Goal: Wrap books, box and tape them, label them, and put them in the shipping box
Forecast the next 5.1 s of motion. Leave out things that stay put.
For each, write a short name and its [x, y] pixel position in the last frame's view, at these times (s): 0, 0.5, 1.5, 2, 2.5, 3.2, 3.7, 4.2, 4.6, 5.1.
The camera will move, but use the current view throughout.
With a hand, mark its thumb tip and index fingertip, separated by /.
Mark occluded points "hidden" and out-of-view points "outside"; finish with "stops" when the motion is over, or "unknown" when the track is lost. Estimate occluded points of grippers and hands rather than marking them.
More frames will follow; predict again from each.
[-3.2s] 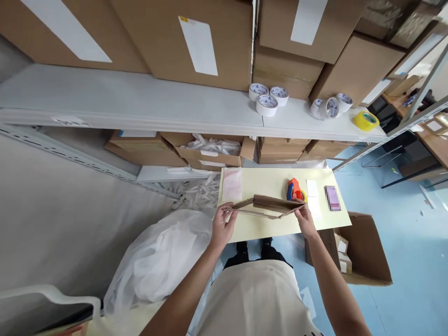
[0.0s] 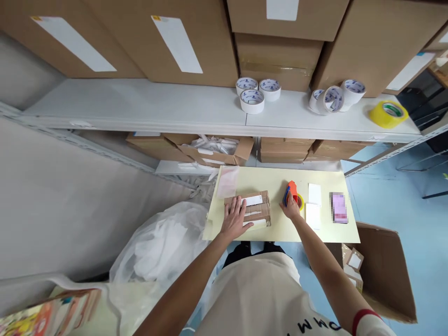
small cardboard box with white labels: [249, 209] [255, 220] [222, 249] [222, 249] [222, 249] [222, 249] [225, 236] [239, 223] [252, 216] [255, 216]
orange and blue tape dispenser: [293, 196] [291, 196] [272, 224] [271, 224] [266, 224] [280, 227] [280, 226] [280, 219] [289, 213] [296, 215]
left hand: [252, 221]/[246, 200] [258, 231]/[258, 209] [255, 213]/[259, 216] [255, 213]/[256, 214] [254, 211]/[252, 216] [234, 207]/[234, 211] [247, 234]/[252, 200] [246, 228]/[253, 203] [255, 229]/[258, 200] [273, 226]/[275, 210]
right hand: [279, 202]/[288, 190] [297, 205]/[297, 192] [276, 212]/[278, 216] [276, 216]/[278, 220] [272, 216]/[276, 219] [281, 218]/[288, 228] [283, 217]/[288, 226] [280, 219]/[291, 223] [288, 211]/[295, 213] [294, 216]/[303, 214]

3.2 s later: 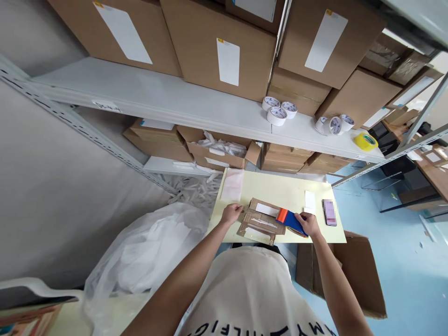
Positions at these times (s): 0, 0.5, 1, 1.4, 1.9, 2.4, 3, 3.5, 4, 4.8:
small cardboard box with white labels: [262, 221] [265, 216] [271, 209] [278, 206] [281, 205] [283, 209] [274, 215] [273, 220] [260, 217] [264, 221]
orange and blue tape dispenser: [292, 221] [291, 221] [291, 215] [295, 212] [300, 214] [294, 206] [295, 215] stops
left hand: [245, 206]/[243, 211] [260, 230]/[264, 199] [257, 226]/[263, 202] [264, 227]/[267, 200] [280, 224]/[282, 210] [282, 223]/[283, 208] [237, 215]/[233, 210] [243, 205]/[244, 201] [236, 208]/[240, 208] [251, 217]/[249, 212]
right hand: [295, 212]/[298, 223] [294, 213]/[296, 222] [291, 215]/[298, 220] [293, 211]/[298, 213] [299, 215]/[304, 215] [293, 208]/[296, 208] [278, 231]/[285, 208] [285, 207]/[282, 209] [279, 215]/[279, 211] [280, 221]/[278, 215]

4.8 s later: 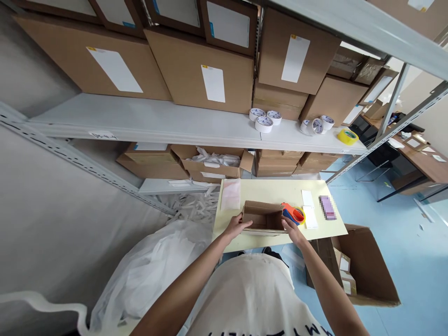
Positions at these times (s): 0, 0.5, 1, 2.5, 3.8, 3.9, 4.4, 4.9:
small cardboard box with white labels: [264, 218] [265, 223] [267, 217] [258, 214] [258, 207] [259, 206] [267, 211] [267, 211]
pink wrapped book: [230, 194] [230, 194] [230, 194] [260, 211] [259, 206] [259, 206] [259, 206] hidden
left hand: [252, 221]/[250, 216] [254, 238]/[244, 213] [243, 219]/[239, 213] [250, 210]/[254, 208] [241, 217]/[239, 214] [241, 217]/[239, 213] [247, 220]/[247, 215] [265, 222]/[262, 206]
right hand: [281, 220]/[278, 215] [273, 219]/[277, 204] [277, 230]/[287, 213] [269, 225]/[275, 217] [275, 208]/[280, 204] [277, 206]/[279, 204] [285, 202]/[281, 201] [283, 212]/[281, 208]

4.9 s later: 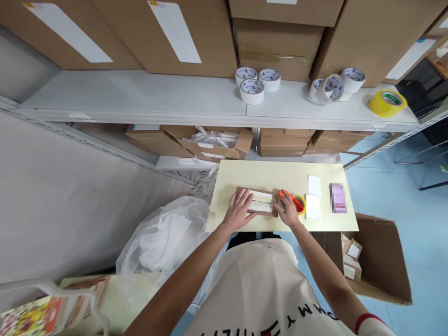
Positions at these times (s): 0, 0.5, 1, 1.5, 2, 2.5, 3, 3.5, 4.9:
small cardboard box with white labels: [257, 203] [258, 203] [259, 208] [255, 209] [255, 209] [255, 209] [255, 209] [255, 208] [244, 204]
orange and blue tape dispenser: [294, 203] [292, 200] [276, 200] [278, 200] [278, 201] [284, 198] [288, 202] [285, 203] [294, 203]
left hand: [255, 213]/[254, 195] [259, 214]/[254, 197] [261, 217]/[257, 200] [261, 198]/[263, 199] [254, 195]/[262, 199] [237, 199]/[236, 204] [236, 203]/[236, 205] [252, 209]/[235, 190] [266, 214]/[272, 200]
right hand: [277, 204]/[276, 199] [286, 205]/[289, 203] [275, 192]/[285, 198] [275, 195]/[286, 200] [277, 196]/[287, 200] [283, 198]/[291, 200] [285, 201]/[292, 203] [284, 202]/[289, 203] [289, 204]/[296, 201]

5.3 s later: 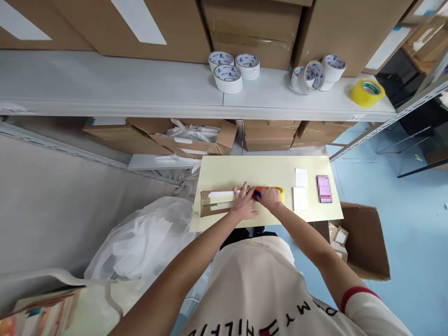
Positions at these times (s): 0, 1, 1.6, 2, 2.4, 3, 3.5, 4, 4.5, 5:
small cardboard box with white labels: [225, 203] [226, 201] [230, 207] [235, 198] [235, 199] [240, 192] [236, 192] [236, 192] [236, 192] [240, 196]
orange and blue tape dispenser: [267, 194] [281, 203] [281, 203] [281, 203] [281, 202] [282, 187] [286, 203] [284, 201] [275, 216] [261, 224]
left hand: [257, 213]/[258, 202] [207, 207]/[211, 201] [213, 213]/[214, 208] [220, 209]/[220, 201] [233, 213]/[223, 194] [247, 191]/[235, 174] [291, 187]/[285, 190] [288, 180]/[282, 190] [265, 187]/[260, 187] [261, 190]/[257, 193]
right hand: [256, 196]/[262, 196] [264, 216]/[265, 196] [246, 204]/[249, 197] unknown

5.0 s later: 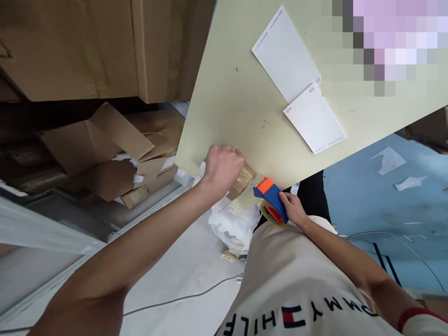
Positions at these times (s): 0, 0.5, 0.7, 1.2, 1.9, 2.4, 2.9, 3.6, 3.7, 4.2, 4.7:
small cardboard box with white labels: [227, 179] [225, 177] [216, 184] [220, 176] [226, 176] [210, 192] [211, 190] [227, 184] [229, 185] [224, 176] [201, 182]
orange and blue tape dispenser: [272, 199] [264, 199] [247, 183] [210, 168] [257, 204] [234, 183] [259, 209] [227, 180] [238, 187] [256, 199] [230, 179]
left hand: [236, 160]/[240, 162] [234, 197]/[241, 174] [221, 182]/[218, 157] [201, 160]/[186, 148] [188, 173]/[181, 167] [227, 186]/[196, 166] [224, 185]/[193, 167] [222, 183]/[194, 158] [224, 184]/[197, 160] [206, 178]/[181, 174] [226, 183]/[192, 165]
right hand: [278, 191]/[278, 205] [271, 191]/[271, 199] [249, 177]/[254, 175] [234, 166]/[214, 142] [276, 205]/[264, 177] [249, 179]/[233, 153] [274, 209]/[263, 185] [241, 176]/[227, 153] [252, 183]/[239, 157] [269, 197]/[258, 171] [246, 181]/[235, 152]

